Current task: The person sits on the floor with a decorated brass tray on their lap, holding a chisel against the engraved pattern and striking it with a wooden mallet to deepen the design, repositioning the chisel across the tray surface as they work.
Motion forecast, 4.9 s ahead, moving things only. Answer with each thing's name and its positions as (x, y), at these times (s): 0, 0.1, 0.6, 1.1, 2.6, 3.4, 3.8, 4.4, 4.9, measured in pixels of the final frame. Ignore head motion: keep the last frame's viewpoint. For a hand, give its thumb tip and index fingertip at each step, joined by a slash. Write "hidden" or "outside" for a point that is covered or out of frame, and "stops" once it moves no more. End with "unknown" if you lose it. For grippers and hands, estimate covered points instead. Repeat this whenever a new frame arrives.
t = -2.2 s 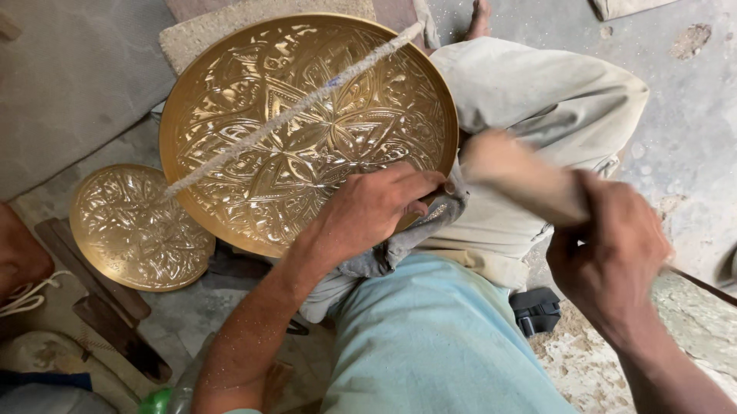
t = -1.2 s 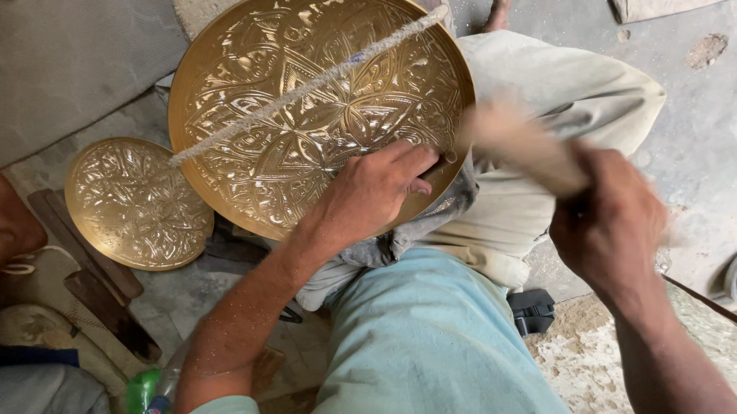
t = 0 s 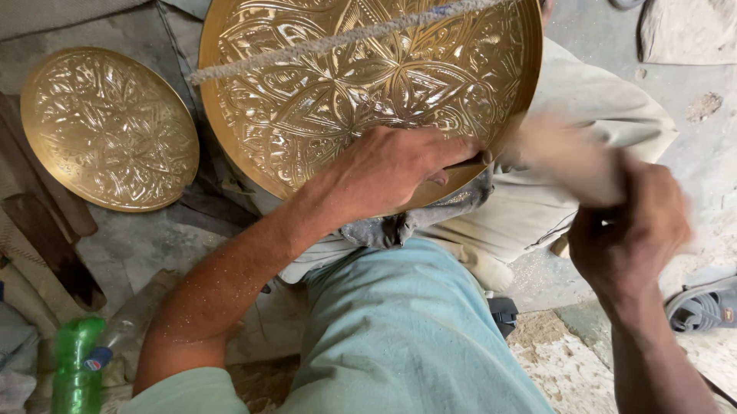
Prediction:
wooden mallet: (590, 173) (623, 173) (560, 139) (547, 108) (547, 97) (612, 183) (603, 202) (594, 202) (577, 147)
small metal chisel: (470, 160) (462, 154) (420, 144) (378, 150) (400, 145) (470, 152) (483, 167) (477, 166) (428, 149)
left hand: (448, 173)/(479, 139) (448, 167)/(476, 140) (430, 160)/(430, 132) (404, 158)/(380, 134) (420, 153)/(401, 145) (460, 175)/(476, 137) (457, 174)/(485, 156) (453, 178)/(480, 154) (433, 163)/(435, 139)
right hand: (585, 187)/(621, 158) (587, 180)/(613, 156) (587, 147)/(590, 111) (593, 115)/(554, 71) (578, 93)/(551, 40) (622, 199)/(645, 161) (592, 210)/(628, 182) (575, 213)/(596, 187) (606, 156)/(594, 132)

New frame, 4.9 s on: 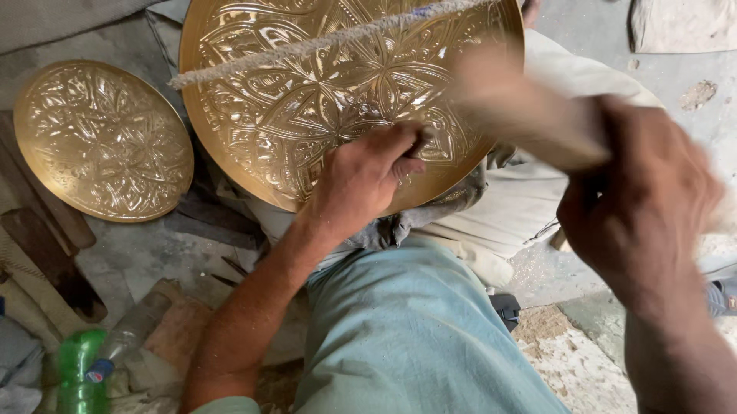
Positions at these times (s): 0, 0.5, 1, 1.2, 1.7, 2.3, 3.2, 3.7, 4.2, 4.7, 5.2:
wooden mallet: (567, 136) (543, 136) (581, 205) (602, 215) (593, 165) (558, 188) (621, 167) (625, 137) (602, 67) (434, 61) (490, 68)
small metal chisel: (417, 145) (392, 144) (462, 151) (464, 155) (451, 149) (439, 153) (224, 189) (171, 154) (365, 144) (365, 148) (381, 143)
large engraved brass tray: (351, 83) (351, 83) (351, 83) (351, 83) (351, 83) (351, 83) (358, 68) (347, 66) (358, 72) stops
left hand: (423, 159)/(423, 134) (407, 149)/(392, 131) (425, 153)/(472, 138) (426, 153)/(470, 151) (419, 152)/(455, 140) (421, 160)/(453, 142) (259, 187)/(236, 178) (205, 160)/(182, 153) (393, 151)/(366, 138) (392, 151)/(371, 145) (398, 144)/(380, 140)
right hand: (597, 144)/(583, 120) (590, 144)/(591, 101) (539, 229)/(560, 224) (533, 220)/(553, 209) (529, 192)/(556, 168) (522, 213)/(552, 183) (553, 195)/(588, 166) (551, 171)/(592, 136) (620, 110)/(647, 46) (518, 56)/outside (529, 30)/outside

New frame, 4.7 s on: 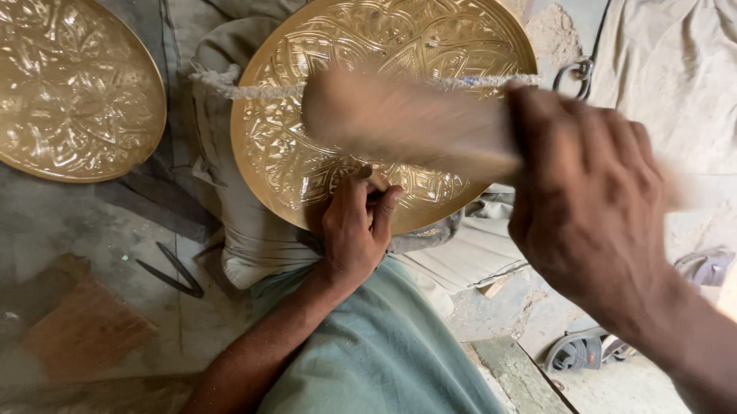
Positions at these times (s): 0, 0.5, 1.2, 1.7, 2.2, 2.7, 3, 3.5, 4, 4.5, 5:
wooden mallet: (478, 138) (516, 156) (524, 202) (535, 127) (542, 105) (545, 182) (472, 158) (507, 163) (480, 177) (465, 224) (450, 249)
small metal chisel: (375, 182) (391, 181) (307, 186) (243, 190) (202, 115) (288, 176) (286, 171) (308, 172) (331, 173) (384, 185) (399, 205)
large engraved brass tray: (383, 115) (383, 115) (383, 115) (377, 119) (391, 125) (397, 123) stops
left hand: (400, 191)/(381, 180) (408, 187)/(391, 178) (408, 195)/(394, 169) (270, 203)/(254, 192) (234, 138)/(213, 102) (318, 186)/(295, 179) (319, 177)/(293, 179) (322, 181)/(293, 186) (346, 183)/(330, 163) (361, 194)/(383, 175) (371, 198)/(389, 190)
right hand: (541, 156)/(529, 102) (552, 140)/(538, 108) (554, 223)/(536, 165) (507, 190)/(541, 118) (511, 172)/(547, 123) (504, 222)/(540, 179) (501, 179)/(503, 123) (429, 158)/(405, 98) (495, 172)/(485, 130) (492, 245)/(512, 203) (451, 284)/(473, 249)

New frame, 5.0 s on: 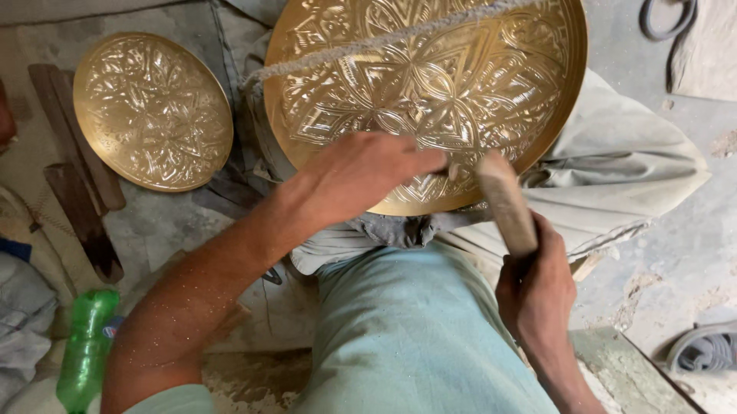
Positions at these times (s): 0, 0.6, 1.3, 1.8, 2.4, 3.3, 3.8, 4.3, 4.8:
wooden mallet: (510, 216) (558, 201) (451, 122) (438, 125) (439, 138) (470, 124) (551, 147) (577, 172) (535, 108)
small metal chisel: (440, 171) (427, 164) (341, 151) hidden hidden hidden (413, 144) (397, 139) (385, 139)
left hand: (410, 167)/(427, 156) (396, 162)/(423, 148) (362, 155)/(339, 148) (355, 154)/(332, 142) (338, 158)/(319, 157) (373, 156)/(353, 154) (401, 159)/(410, 137) (398, 160)/(394, 127) (389, 158)/(383, 132)
right hand: (516, 255)/(537, 213) (536, 230)/(576, 194) (491, 118)/(475, 72) (476, 111)/(434, 57) (523, 149)/(488, 71) (482, 110)/(453, 65) (565, 186)/(560, 142) (566, 222)/(598, 175) (543, 146)/(546, 104)

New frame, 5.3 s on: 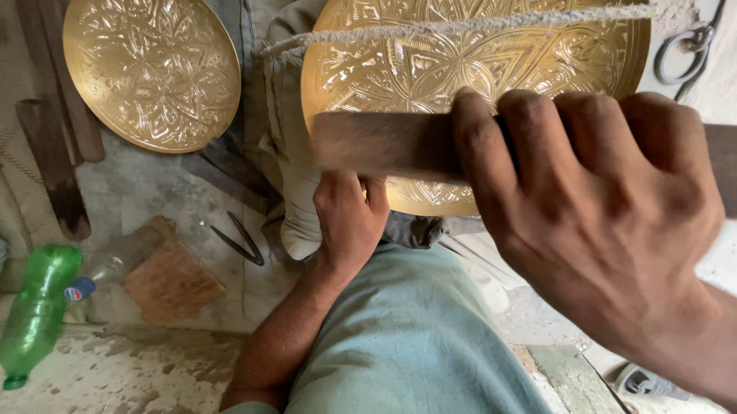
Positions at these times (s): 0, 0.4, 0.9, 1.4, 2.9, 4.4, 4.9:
wooden mallet: (495, 152) (457, 126) (500, 139) (554, 126) (608, 207) (571, 208) (567, 164)
small metal chisel: hidden hidden hidden (385, 138) (437, 156) (453, 158) (398, 150)
left hand: (379, 169)/(367, 165) (366, 162)/(350, 154) (373, 164)/(363, 162) (404, 155)/(380, 147) (443, 172)/(437, 141) (436, 167)/(458, 148) (416, 161)/(400, 142)
right hand: (497, 142)/(492, 91) (515, 122)/(489, 62) (429, 135)/(414, 65) (613, 170)/(621, 58) (595, 200)/(614, 150) (586, 226)/(600, 189) (572, 148)/(572, 115)

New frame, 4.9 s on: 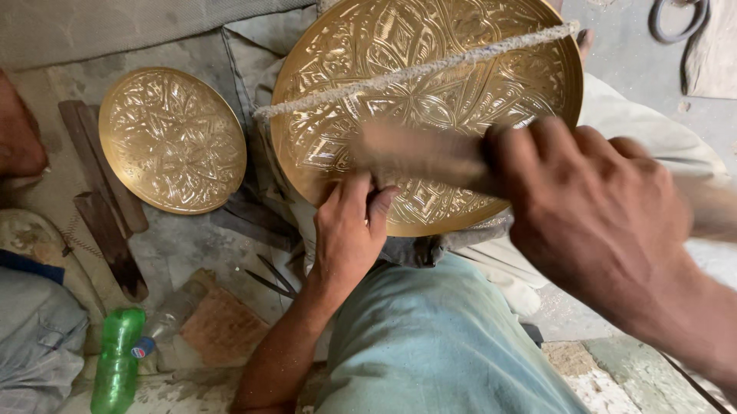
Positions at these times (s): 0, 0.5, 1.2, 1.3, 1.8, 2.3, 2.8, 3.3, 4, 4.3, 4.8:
wooden mallet: (524, 175) (547, 187) (564, 237) (585, 222) (529, 188) (489, 162) (487, 125) (540, 165) (524, 268) (576, 260) (528, 246)
small metal chisel: (378, 184) (407, 176) (430, 186) (427, 185) (390, 181) (366, 195) (367, 183) (411, 180) (455, 216) (456, 220) (433, 195)
left hand: (396, 190)/(378, 176) (413, 193)/(405, 163) (417, 199)/(432, 180) (415, 197)/(428, 177) (402, 193)/(388, 174) (383, 195)/(362, 185) (393, 193)/(371, 188) (418, 197)/(405, 175) (429, 219)/(449, 211) (429, 222)/(453, 208) (415, 202)/(419, 188)
right hand: (524, 160)/(518, 130) (563, 190)/(558, 159) (579, 269)/(591, 219) (568, 268)/(604, 217) (542, 186)/(541, 159) (487, 144)/(481, 111) (527, 143)/(509, 86) (575, 191)/(576, 156) (538, 294)/(557, 257) (542, 283)/(575, 258) (542, 267)/(553, 231)

